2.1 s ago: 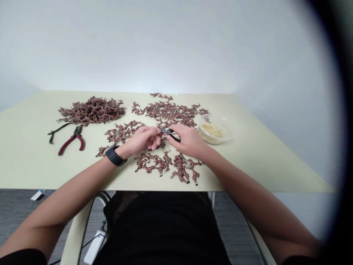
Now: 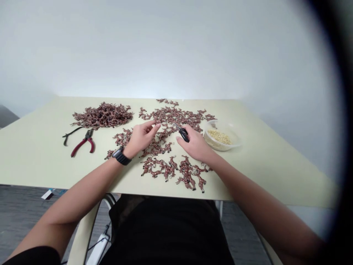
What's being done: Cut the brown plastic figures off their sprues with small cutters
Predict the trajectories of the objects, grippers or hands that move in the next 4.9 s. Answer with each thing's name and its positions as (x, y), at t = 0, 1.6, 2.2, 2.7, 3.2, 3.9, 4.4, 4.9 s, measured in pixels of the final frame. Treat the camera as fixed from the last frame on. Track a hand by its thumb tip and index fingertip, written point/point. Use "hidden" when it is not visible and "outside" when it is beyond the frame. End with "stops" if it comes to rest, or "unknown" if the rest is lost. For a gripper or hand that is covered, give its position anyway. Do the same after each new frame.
black-handled small pliers: (183, 133) (184, 149) stops
brown plastic deer figure: hidden (146, 129) (147, 125) (146, 124) (170, 139) (169, 138) (168, 137) (166, 136)
left hand: (161, 126)/(158, 132) (148, 130)/(149, 128) (149, 127)/(149, 126) (148, 125)/(149, 127) (176, 141)/(175, 142) (175, 141)/(174, 142) (174, 138)/(167, 145) (173, 139)/(170, 139)

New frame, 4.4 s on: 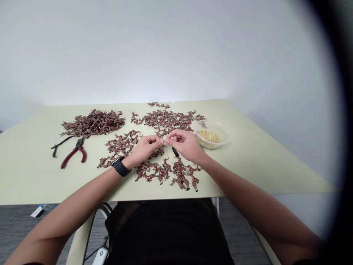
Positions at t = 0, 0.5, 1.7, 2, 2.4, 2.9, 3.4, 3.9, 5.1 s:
left hand: (165, 141)/(159, 149) (164, 142)/(162, 142) (164, 141)/(161, 135) (165, 140)/(165, 144) (164, 141)/(160, 146) (165, 144)/(160, 149) (165, 145)/(161, 150) (164, 147)/(158, 151) (164, 147)/(159, 152)

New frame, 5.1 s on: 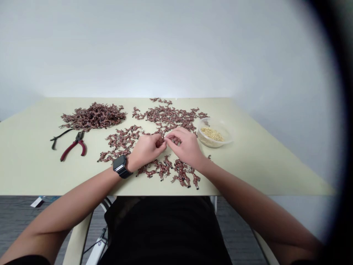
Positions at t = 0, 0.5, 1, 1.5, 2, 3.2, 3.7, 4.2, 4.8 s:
left hand: (166, 143)/(160, 148) (167, 145)/(162, 149) (168, 143)/(166, 149) (168, 142)/(167, 134) (166, 141)/(166, 138) (168, 138)/(169, 138) stops
right hand: (168, 139)/(166, 141) (167, 139)/(168, 140) (168, 140)/(167, 137) (169, 135)/(168, 133) (206, 133)/(204, 134) (179, 131)/(179, 129) (173, 134)/(173, 134) (173, 134)/(172, 138) (172, 138)/(172, 142)

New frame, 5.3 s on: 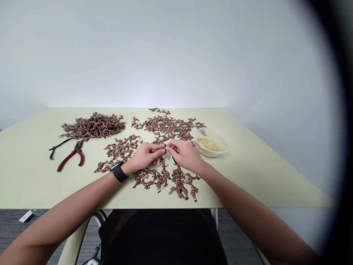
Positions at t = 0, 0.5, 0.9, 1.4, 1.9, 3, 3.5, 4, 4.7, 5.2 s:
left hand: (166, 152)/(169, 150) (167, 152)/(169, 149) (167, 151)/(170, 149) (167, 151)/(169, 147) (167, 151)/(170, 150) (166, 151)/(168, 152) (168, 155)/(169, 146) (165, 148)/(168, 148) (165, 149)/(168, 150) (164, 152)/(164, 156)
right hand: (169, 148)/(168, 151) (168, 148)/(170, 153) (167, 147)/(169, 149) (169, 147)/(169, 151) (168, 148)/(171, 154) (169, 150)/(173, 157) (167, 148)/(171, 153) (169, 148)/(169, 154) (168, 148)/(170, 153) (170, 153)/(165, 155)

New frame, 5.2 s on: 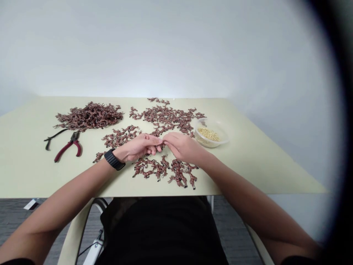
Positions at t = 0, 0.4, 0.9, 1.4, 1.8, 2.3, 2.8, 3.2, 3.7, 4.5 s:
black-handled small pliers: (174, 150) (174, 150) (174, 150) (174, 150) (174, 150) (174, 150) (177, 133) (168, 132) (166, 135) (172, 133)
brown plastic deer figure: (162, 144) (164, 139) (164, 137) (164, 135) (164, 138) (157, 135) (155, 136) (159, 141) (160, 142) (161, 136)
left hand: (163, 142)/(163, 146) (166, 143)/(168, 140) (167, 142)/(167, 136) (165, 138)/(166, 134) (165, 140)/(167, 138) (163, 135)/(160, 134) (160, 134)/(159, 136) (164, 141)/(161, 145) (167, 143)/(158, 150) (164, 138)/(165, 139)
right hand: (169, 143)/(164, 146) (167, 138)/(169, 143) (165, 136)/(169, 140) (168, 135)/(167, 136) (170, 139)/(164, 140) (168, 138)/(172, 143) (178, 133)/(179, 137) (178, 123)/(178, 135) (162, 148)/(166, 130) (169, 134)/(169, 138)

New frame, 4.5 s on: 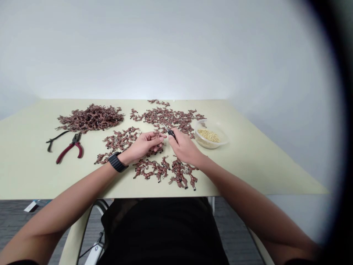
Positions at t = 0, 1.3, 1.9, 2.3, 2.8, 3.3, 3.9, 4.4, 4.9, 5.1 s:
black-handled small pliers: (172, 134) (168, 137) (171, 134) (170, 136) (170, 138) (167, 139) (170, 137) (169, 138) (172, 136) (171, 138)
brown plastic deer figure: (162, 138) (158, 135) (157, 132) (157, 134) (157, 135) (157, 133) (157, 135) (158, 134) (157, 133) (157, 136)
left hand: (165, 139)/(165, 141) (161, 135)/(164, 140) (159, 133)/(161, 139) (159, 134)/(159, 142) (159, 135)/(158, 142) (159, 138)/(160, 130) (160, 137)/(156, 144) (161, 137)/(162, 138) (159, 135)/(156, 143) (159, 138)/(154, 145)
right hand: (169, 135)/(170, 139) (165, 139)/(172, 143) (168, 136)/(172, 141) (168, 140)/(171, 140) (169, 141)/(171, 141) (166, 136)/(171, 147) (169, 141)/(171, 140) (166, 138)/(171, 145) (168, 138)/(173, 141) (168, 141)/(171, 141)

